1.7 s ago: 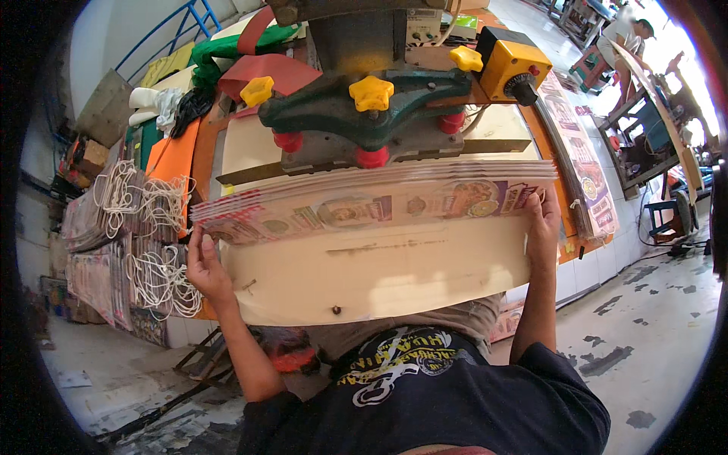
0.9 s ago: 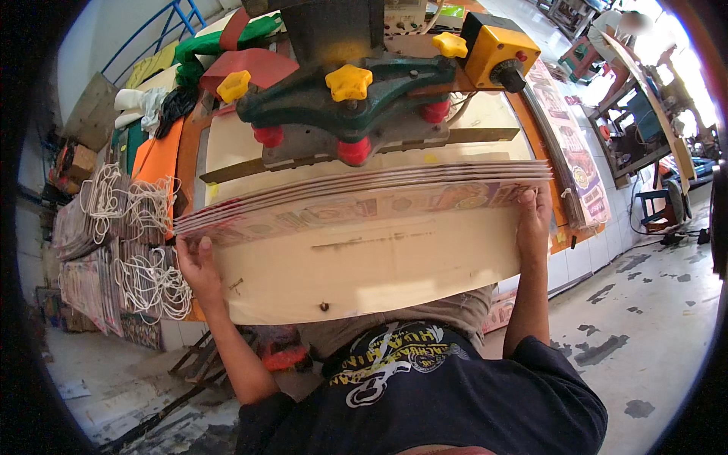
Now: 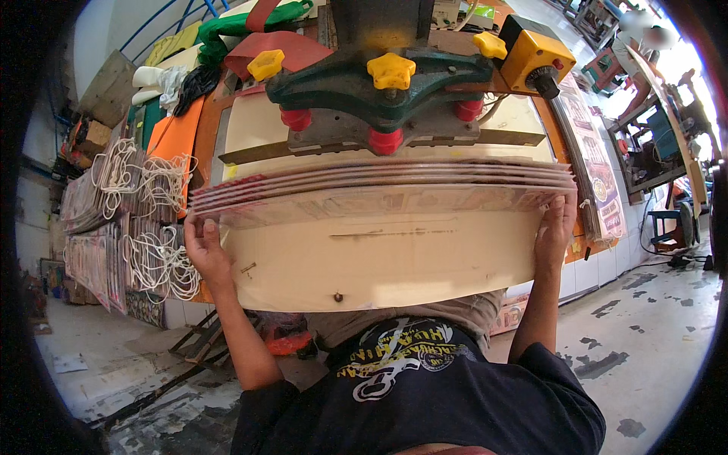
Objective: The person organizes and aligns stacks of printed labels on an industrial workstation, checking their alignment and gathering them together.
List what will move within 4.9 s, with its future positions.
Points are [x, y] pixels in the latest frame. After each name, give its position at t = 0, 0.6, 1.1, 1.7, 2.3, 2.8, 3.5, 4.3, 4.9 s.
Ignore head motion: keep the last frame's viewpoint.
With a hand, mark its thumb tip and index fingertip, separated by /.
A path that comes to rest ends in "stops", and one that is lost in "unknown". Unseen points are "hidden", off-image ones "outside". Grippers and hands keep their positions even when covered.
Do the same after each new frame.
stack of long printed labels: [381, 191] [381, 185] [383, 184] [392, 184] [400, 184] [399, 184] [399, 181] [397, 181] [388, 183]
left hand: [208, 219]/[199, 206] [198, 220]/[198, 209] [194, 223]/[197, 211] [191, 224]/[193, 212] [189, 224]/[192, 211] [190, 226]/[188, 212] [191, 227]/[186, 208] [199, 227]/[197, 207] [208, 216]/[202, 203]
right hand: [561, 196]/[556, 174] [565, 195]/[567, 175] [561, 196]/[564, 180] [561, 197]/[564, 183] [557, 197]/[564, 176] [560, 197]/[567, 183] [559, 199]/[568, 177] [547, 196]/[556, 171] [552, 193]/[551, 167]

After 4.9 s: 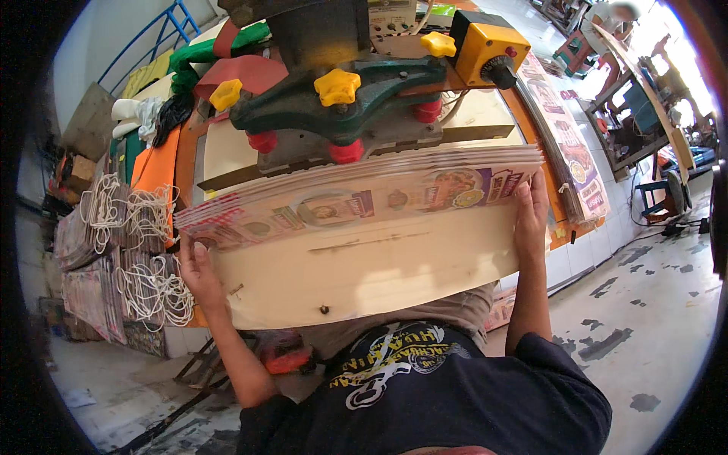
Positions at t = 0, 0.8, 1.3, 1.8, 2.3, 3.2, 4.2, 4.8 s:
stack of long printed labels: [359, 193] [362, 209] [363, 202] [361, 198] [374, 192] [377, 194] [374, 193] [369, 194]
left hand: [195, 243]/[188, 230] [189, 260]/[192, 232] [181, 254]/[182, 235] [179, 253]/[180, 234] [171, 260]/[179, 242] [168, 262]/[179, 245] [171, 262]/[173, 242] [173, 259]/[173, 236]
right hand: [527, 182]/[525, 157] [546, 194]/[521, 163] [544, 183]/[534, 156] [546, 185]/[541, 159] [549, 190]/[545, 168] [548, 194]/[548, 167] [533, 192]/[540, 167] [531, 188]/[538, 157]

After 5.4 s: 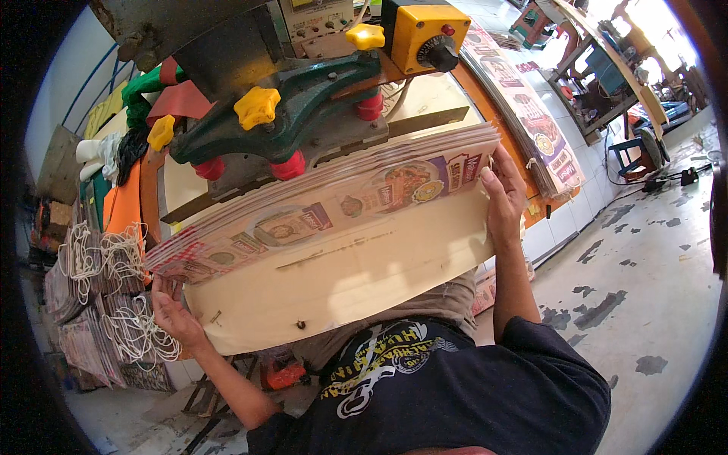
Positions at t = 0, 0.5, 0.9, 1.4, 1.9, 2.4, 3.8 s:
left hand: [159, 296]/[156, 272] [163, 294]/[156, 274] [161, 294]/[156, 272] [153, 297]/[147, 273] [150, 304]/[148, 282] [150, 307]/[149, 286] [153, 307]/[156, 287]
right hand: [486, 172]/[491, 140] [481, 173]/[487, 141] [486, 172]/[491, 141] [489, 174]/[502, 145] [493, 175]/[506, 147] [493, 176]/[509, 149] [496, 175]/[501, 146]

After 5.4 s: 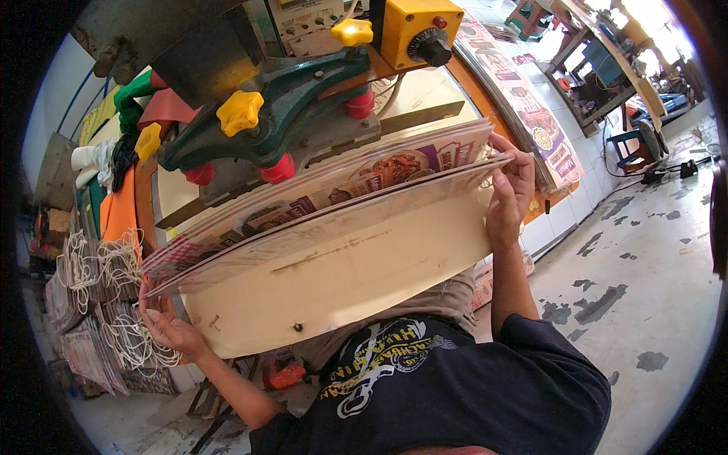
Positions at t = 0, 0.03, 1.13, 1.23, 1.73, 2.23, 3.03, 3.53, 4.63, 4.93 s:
stack of long printed labels: [323, 202] [323, 202] [322, 203] [322, 203] [314, 207] [282, 226] [288, 216] stops
left hand: [148, 312]/[141, 286] [148, 313]/[141, 287] [148, 315]/[140, 288] [148, 316]/[140, 288] [152, 315]/[143, 288] [158, 310]/[150, 285] [158, 308]/[155, 283] [158, 309]/[155, 286] [162, 303]/[157, 286] [165, 300]/[153, 280]
right hand: [497, 174]/[505, 156] [497, 174]/[505, 156] [492, 174]/[492, 133] [492, 174]/[491, 134] [492, 173]/[497, 143] [501, 162]/[501, 137] [505, 162]/[506, 137] [506, 163]/[506, 136] [500, 160]/[500, 137] [502, 159]/[505, 130]

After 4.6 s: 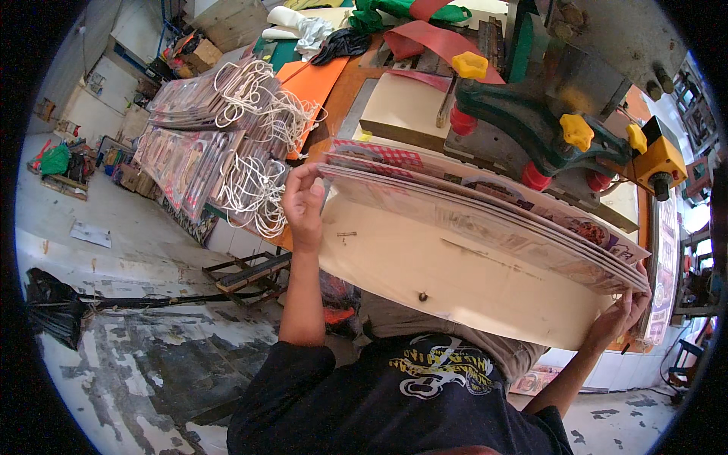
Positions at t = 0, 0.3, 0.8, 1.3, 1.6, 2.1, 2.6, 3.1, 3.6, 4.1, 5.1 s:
stack of long printed labels: [498, 209] [499, 210] [497, 212] [496, 210] [501, 215] [519, 229] [514, 226] [525, 225] [527, 224] [524, 223] [494, 228]
left hand: [316, 182]/[320, 165] [319, 181]/[316, 157] [326, 176]/[325, 154] [326, 176]/[325, 157] [319, 177]/[319, 159] [302, 174]/[308, 159] [317, 177]/[314, 163] [326, 169]/[326, 158] [325, 165]/[325, 152] [325, 172]/[322, 158] [299, 184]/[305, 172]
right hand: [632, 288]/[640, 271] [632, 288]/[646, 269] [632, 281]/[638, 268] [628, 281]/[635, 266] [626, 280]/[632, 264] [632, 288]/[632, 273] [626, 288]/[625, 269] [623, 283]/[623, 265] [622, 284]/[623, 267] [622, 285]/[630, 266] [629, 288]/[637, 271]

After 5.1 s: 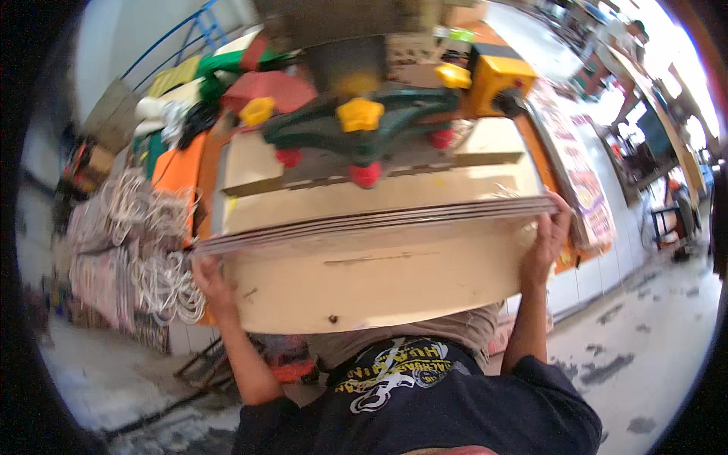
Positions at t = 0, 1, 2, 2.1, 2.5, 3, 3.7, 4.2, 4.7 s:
left hand: [203, 259]/[208, 246] [242, 247]/[238, 224] [241, 251]/[237, 222] [240, 252]/[239, 225] [237, 252]/[236, 222] [200, 250]/[207, 224] [216, 239]/[216, 238] [227, 245]/[219, 240] [255, 243]/[247, 235]

